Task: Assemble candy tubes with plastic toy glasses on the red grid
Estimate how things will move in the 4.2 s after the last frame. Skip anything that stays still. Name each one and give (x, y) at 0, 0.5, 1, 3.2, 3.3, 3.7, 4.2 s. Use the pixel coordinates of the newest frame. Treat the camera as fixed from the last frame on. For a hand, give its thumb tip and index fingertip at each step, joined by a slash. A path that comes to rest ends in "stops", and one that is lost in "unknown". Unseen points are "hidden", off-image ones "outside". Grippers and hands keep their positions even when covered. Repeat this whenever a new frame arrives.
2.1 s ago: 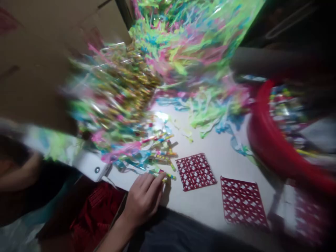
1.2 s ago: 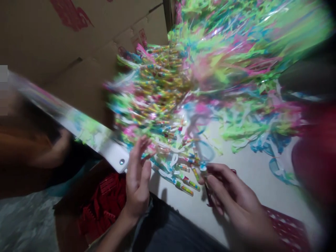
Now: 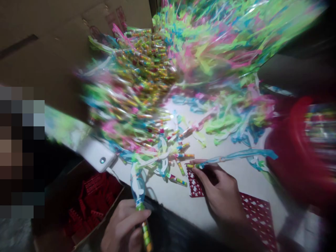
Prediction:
candy tube with blue glasses: (231, 157) (226, 164) (202, 162) (196, 157) stops
candy tube with blue glasses: hidden hidden hidden hidden hidden (109, 115) (97, 143)
left hand: (140, 228)/(150, 214) (156, 191)/(163, 182) (129, 172)/(127, 166) (115, 146)/(117, 140) (113, 149)/(116, 142) (111, 145)/(104, 136) (91, 147)/(100, 145)
right hand: (195, 166)/(194, 164) (194, 175)/(192, 173) (193, 171)/(191, 171) unknown

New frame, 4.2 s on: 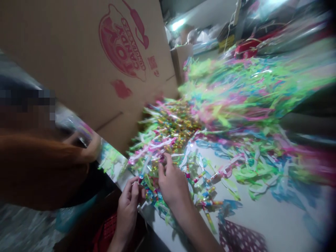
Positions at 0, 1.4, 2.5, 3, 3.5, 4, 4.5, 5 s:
candy tube with blue glasses: (144, 178) outside outside outside outside outside outside outside
candy tube with green glasses: (164, 158) (334, 248) (251, 204) (255, 210) (262, 210) (254, 210) (258, 207) (263, 209)
left hand: (139, 181)/(141, 180) outside outside outside/(235, 249) unknown
right hand: (162, 164)/(163, 154) outside/(293, 251) (246, 233)/(239, 224) (246, 235)/(246, 232) (243, 232)/(239, 227) (246, 235)/(236, 224) (250, 237)/(239, 230) outside

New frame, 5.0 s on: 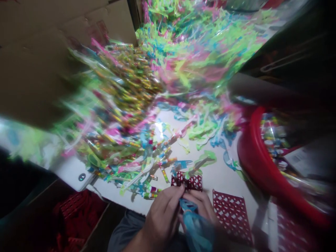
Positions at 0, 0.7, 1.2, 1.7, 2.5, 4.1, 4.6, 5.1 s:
candy tube with blue glasses: (193, 220) (244, 188) (221, 176) (231, 175) stops
candy tube with blue glasses: hidden hidden hidden hidden (149, 180) (244, 215) (248, 220) (229, 229)
candy tube with green glasses: hidden hidden hidden hidden hidden (153, 160) (164, 188) (177, 224)
left hand: (179, 211)/(183, 190) (154, 202)/(166, 190) (130, 192)/(140, 176) (107, 179)/(97, 172) (139, 181)/(137, 167) (163, 154)/(162, 150) unknown
right hand: (188, 207)/(183, 195) (206, 183)/(203, 180) (199, 182)/(197, 178) (174, 204)/(162, 189) (165, 195)/(153, 176) (211, 201)/(197, 196) (211, 195)/(209, 193) (210, 201)/(205, 199)

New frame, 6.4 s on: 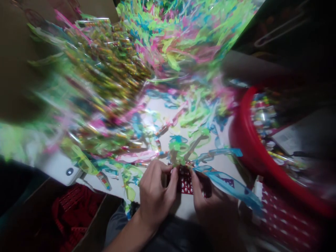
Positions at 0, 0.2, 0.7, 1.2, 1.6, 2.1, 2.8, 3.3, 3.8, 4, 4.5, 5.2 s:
candy tube with blue glasses: (223, 182) (222, 181) (221, 180) (210, 165) (215, 167) stops
candy tube with green glasses: (180, 155) (187, 153) (184, 152) (182, 153) (186, 152) stops
candy tube with pink glasses: (174, 120) (174, 120) (174, 120) (174, 120) (174, 120) (174, 120) (174, 120) (174, 120) (172, 117) (158, 88) (9, 179) (91, 191)
left hand: (173, 169)/(172, 174) (177, 167)/(176, 173) (176, 167)/(175, 172) (176, 167)/(174, 170) (157, 154)/(160, 149) (162, 147)/(165, 143) (145, 162)/(149, 152) (168, 148)/(171, 143) (160, 125)/(164, 128) (155, 113)/(152, 110) (82, 187)/(94, 195) (116, 208)/(129, 199)
right hand: (192, 171)/(193, 171) (193, 172)/(192, 172) (193, 171)/(194, 173) (189, 171)/(190, 167) (191, 181)/(192, 177) (176, 183)/(174, 173) (178, 182)/(174, 174) (180, 180)/(174, 173) (179, 182)/(176, 172) (180, 182)/(177, 172) (165, 195)/(157, 187) (143, 190)/(146, 189)

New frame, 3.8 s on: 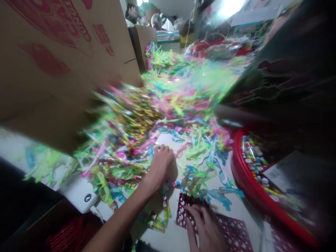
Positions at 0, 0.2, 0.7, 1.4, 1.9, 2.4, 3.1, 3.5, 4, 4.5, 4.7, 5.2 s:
candy tube with pink glasses: (180, 150) (171, 132) (79, 193) (107, 218) (111, 251) (145, 230) (161, 216) (166, 206) (180, 191) (188, 192) stops
candy tube with green glasses: hidden hidden (140, 210) (142, 213) (192, 210) (255, 206) (241, 201) (241, 201) (239, 201) (236, 201) stops
candy tube with yellow-green glasses: hidden hidden (137, 228) (137, 228) (137, 228) hidden hidden hidden hidden (152, 220) (155, 232) outside
left hand: (170, 156)/(173, 159) (168, 149)/(166, 146) (110, 208)/(115, 219) (125, 243)/(137, 236) (134, 251)/(145, 232) (164, 205)/(169, 192) (173, 212)/(173, 190) (174, 205)/(179, 196) (181, 207)/(181, 199) (147, 231)/(145, 227) outside outside/(179, 242)
right hand: (188, 218)/(185, 206) (189, 218)/(186, 207) (175, 230)/(168, 219) (153, 224)/(155, 223) unknown

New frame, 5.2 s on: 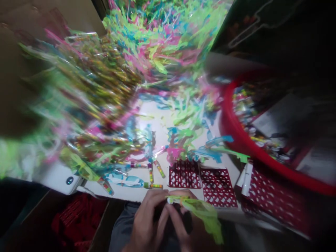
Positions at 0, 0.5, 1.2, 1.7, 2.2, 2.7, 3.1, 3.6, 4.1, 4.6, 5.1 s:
candy tube with yellow-green glasses: (197, 209) (213, 168) (198, 163) (193, 150) hidden hidden hidden hidden hidden hidden hidden
left hand: (165, 207)/(169, 198) (174, 193)/(182, 180) (176, 193)/(182, 181) (173, 191)/(183, 181) (189, 143)/(197, 114) (192, 147)/(201, 142) (191, 145)/(201, 138) (191, 143)/(199, 137) (186, 143)/(199, 135) (182, 146)/(203, 128) (178, 148)/(204, 129)
right hand: (172, 207)/(172, 198) (188, 172)/(191, 172) (193, 175)/(192, 167) (206, 147)/(198, 118) (208, 135)/(199, 134) (212, 132)/(208, 134) (217, 135)/(212, 137) (213, 136)/(206, 136) (212, 136)/(203, 130) (211, 136)/(205, 135) (210, 138)/(207, 138)

